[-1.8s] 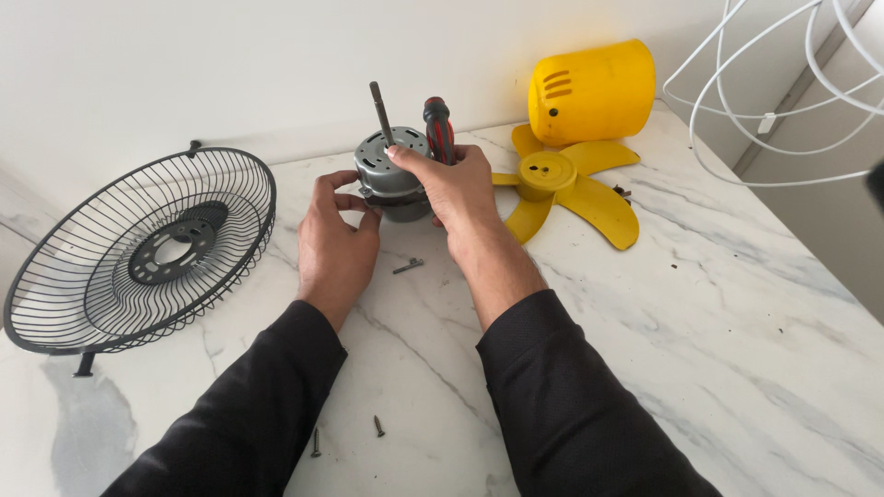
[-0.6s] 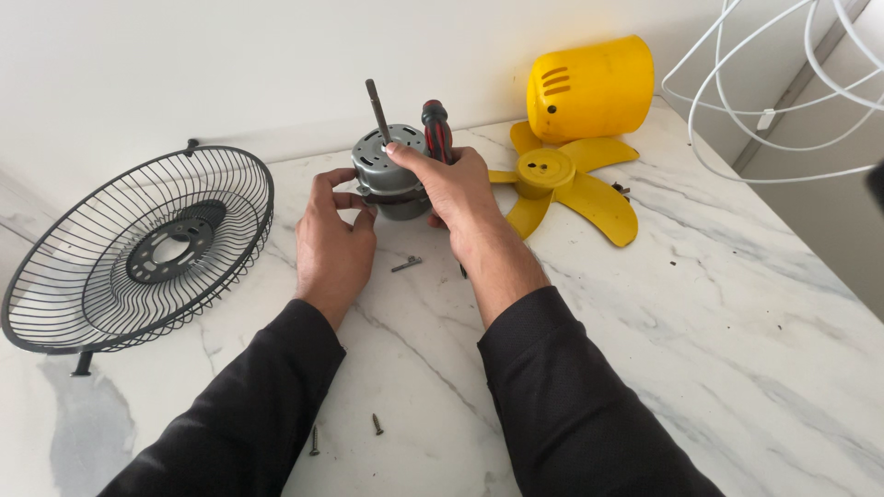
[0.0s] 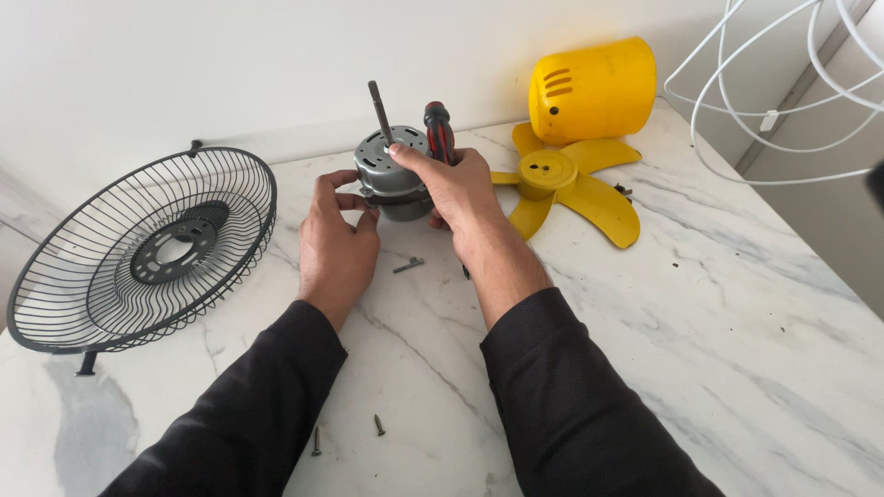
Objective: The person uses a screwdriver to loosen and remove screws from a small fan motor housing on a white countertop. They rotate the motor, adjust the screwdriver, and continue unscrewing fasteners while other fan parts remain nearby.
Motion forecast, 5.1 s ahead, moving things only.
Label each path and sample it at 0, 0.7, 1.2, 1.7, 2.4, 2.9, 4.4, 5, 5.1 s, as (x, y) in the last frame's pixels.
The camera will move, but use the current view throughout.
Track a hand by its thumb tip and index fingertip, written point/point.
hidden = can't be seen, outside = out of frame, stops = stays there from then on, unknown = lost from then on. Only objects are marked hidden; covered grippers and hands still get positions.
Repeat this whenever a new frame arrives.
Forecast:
left hand: (373, 216)/(352, 179) (371, 216)/(349, 176) (376, 216)/(350, 179) (377, 217)/(347, 176) (373, 216)/(344, 188) (373, 214)/(349, 195) (379, 217)/(347, 186) (383, 216)/(337, 188) (385, 211)/(350, 201)

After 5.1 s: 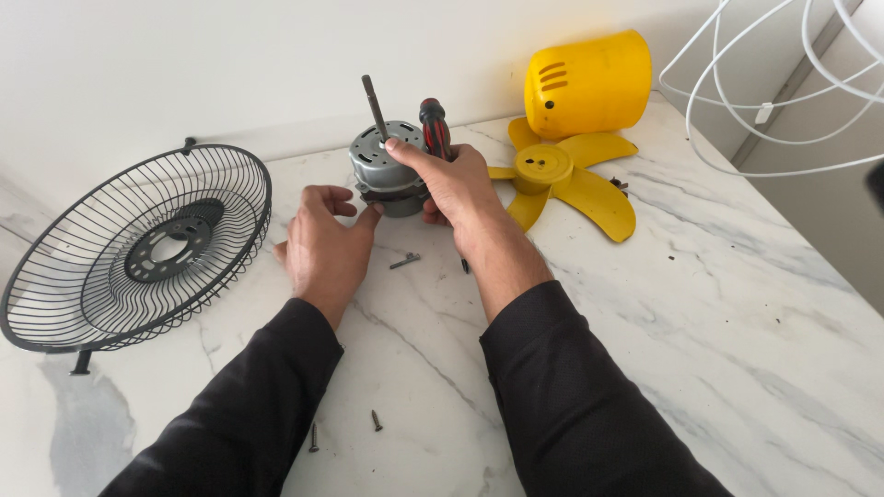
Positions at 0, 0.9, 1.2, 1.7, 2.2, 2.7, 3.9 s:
left hand: (379, 207)/(345, 198) (371, 205)/(360, 203) (370, 207)/(360, 210) (371, 206)/(363, 207) (373, 208)/(366, 210) (363, 209)/(347, 200) (375, 211)/(347, 196)

